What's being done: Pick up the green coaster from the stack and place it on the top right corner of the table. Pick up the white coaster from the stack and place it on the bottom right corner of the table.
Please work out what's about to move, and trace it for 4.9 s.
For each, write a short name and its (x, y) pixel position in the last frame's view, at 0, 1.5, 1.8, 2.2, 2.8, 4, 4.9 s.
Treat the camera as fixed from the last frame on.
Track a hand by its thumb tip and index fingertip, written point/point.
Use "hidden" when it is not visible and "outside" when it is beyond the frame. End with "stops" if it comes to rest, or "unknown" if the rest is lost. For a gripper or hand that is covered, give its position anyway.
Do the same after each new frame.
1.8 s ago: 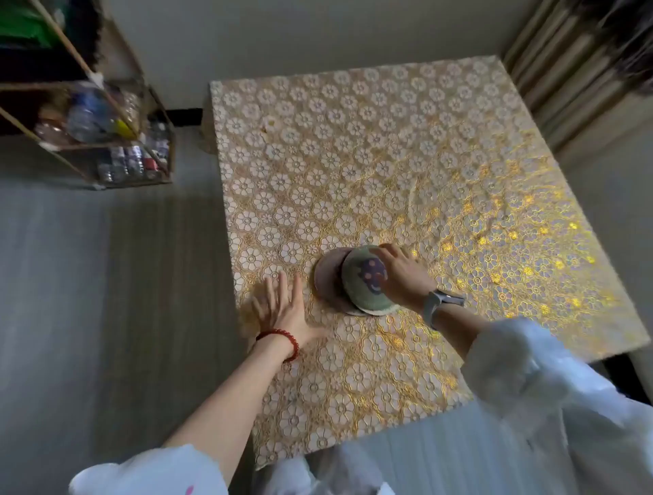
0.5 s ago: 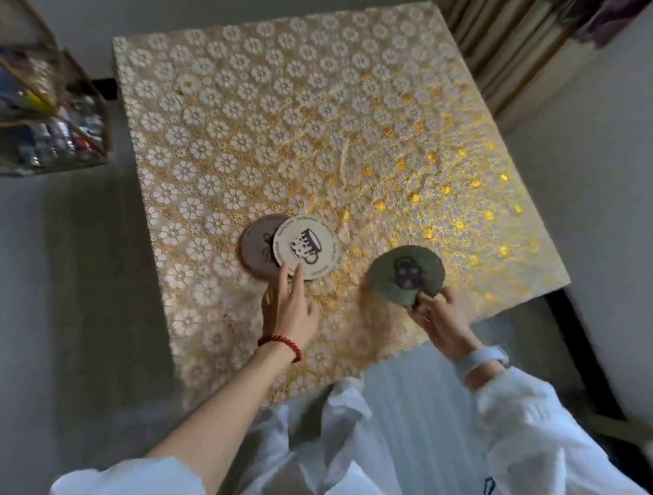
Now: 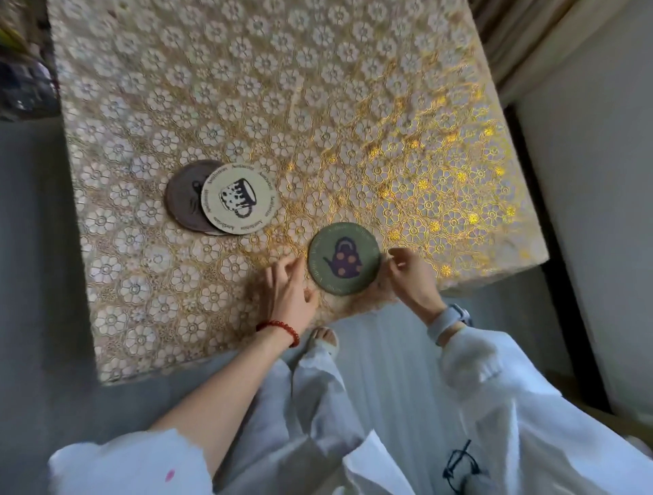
green coaster with polka-dot teapot: (344, 258) (348, 273) (348, 273) (346, 273) hidden (342, 268) (342, 268)
cream-white coaster with mug print: (239, 198) (239, 198) (239, 198) (239, 198) (239, 198) (232, 199) (151, 116)
left hand: (313, 289)/(303, 257) (333, 308)/(308, 266) (332, 307)/(308, 266) (307, 314)/(293, 261) outside/(7, 156) (120, 132)/(146, 109) (118, 96)/(147, 100)
right hand: (388, 253)/(385, 250) (389, 270)/(375, 256) (388, 274)/(376, 256) (378, 291)/(376, 263) (123, 195)/(135, 208) (233, 187)/(242, 146) (152, 114)/(167, 109)

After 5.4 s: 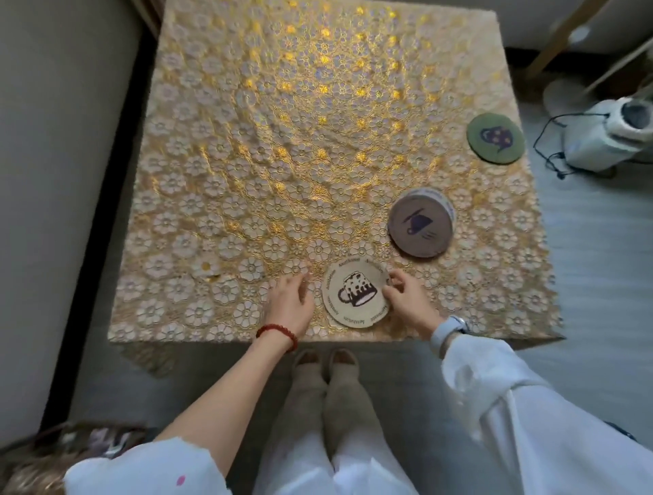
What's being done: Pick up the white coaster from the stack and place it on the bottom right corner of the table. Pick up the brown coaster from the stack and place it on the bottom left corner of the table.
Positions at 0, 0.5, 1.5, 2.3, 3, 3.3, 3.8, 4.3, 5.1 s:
left hand: (309, 289)/(305, 268) (331, 282)/(319, 262) (332, 332)/(313, 278) (338, 326)/(318, 277) (337, 323)/(319, 276) (325, 307)/(310, 269) outside outside outside
right hand: (383, 287)/(378, 277) (390, 268)/(388, 261) (381, 279)/(373, 275) (380, 286)/(379, 275) (382, 314)/(382, 285) (380, 299)/(382, 287) (86, 199)/(107, 210) outside (72, 0)/(83, 12)

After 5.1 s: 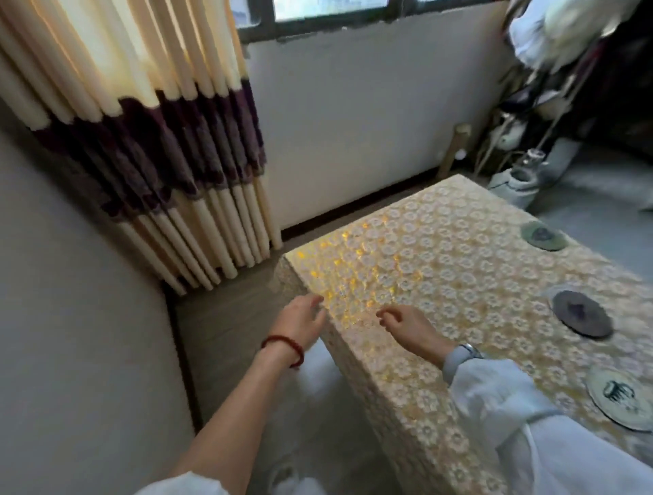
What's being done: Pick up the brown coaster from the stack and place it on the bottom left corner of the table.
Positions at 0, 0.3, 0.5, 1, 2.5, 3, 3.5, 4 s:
brown coaster with steaming cup: (584, 313) (584, 313) (584, 313) (575, 312) (405, 357) (396, 351) stops
left hand: (326, 306)/(321, 295) (407, 272)/(406, 265) (440, 270)/(443, 260) (509, 306)/(508, 274) (372, 342)/(386, 325) (366, 363)/(386, 329) stops
right hand: (387, 312)/(375, 314) (458, 296)/(446, 294) (496, 291)/(487, 292) (573, 304)/(604, 300) (417, 341)/(410, 336) (408, 337)/(403, 331) (424, 349)/(430, 336) (415, 378)/(429, 367)

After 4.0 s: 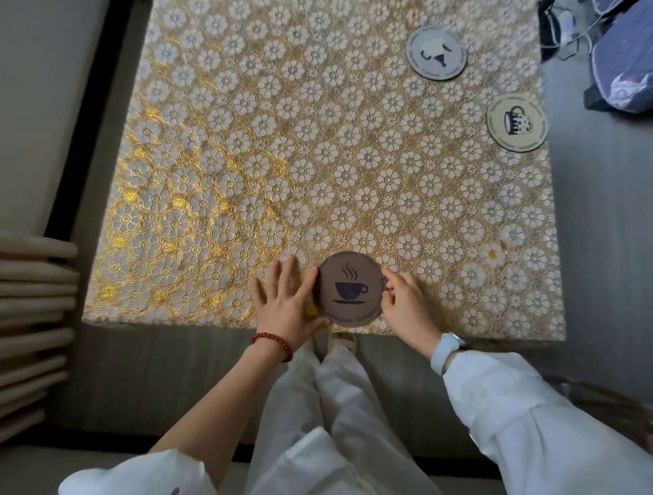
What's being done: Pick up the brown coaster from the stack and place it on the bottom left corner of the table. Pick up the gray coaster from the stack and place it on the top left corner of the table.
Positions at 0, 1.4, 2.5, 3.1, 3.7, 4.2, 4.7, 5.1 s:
gray coaster with kettle print: (437, 53) (437, 53) (437, 53) (437, 53) (437, 53) (437, 53) (437, 53) (436, 29)
left hand: (330, 318)/(314, 264) (327, 315)/(314, 262) outside outside outside outside (357, 45)/(405, 26) (357, 45)/(406, 25)
right hand: (385, 288)/(383, 261) (373, 298)/(380, 269) outside outside outside outside/(323, 7) (434, 64)/(438, 86) (441, 54)/(456, 54)

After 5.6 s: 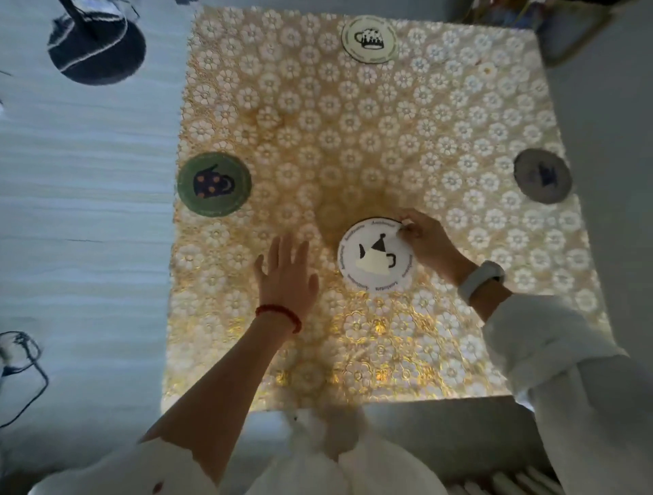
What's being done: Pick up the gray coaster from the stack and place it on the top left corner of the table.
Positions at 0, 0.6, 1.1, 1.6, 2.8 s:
gray coaster with kettle print: (375, 256) (432, 359) (426, 357) (421, 356) (413, 357)
left hand: (311, 266)/(303, 234) (389, 392)/(382, 353) (403, 393)/(382, 346) (400, 394)/(371, 347) (395, 387)/(370, 343)
right hand: (400, 225)/(390, 219) (447, 326)/(435, 316) (441, 326)/(431, 320) (435, 325)/(424, 319) (448, 357)/(438, 331)

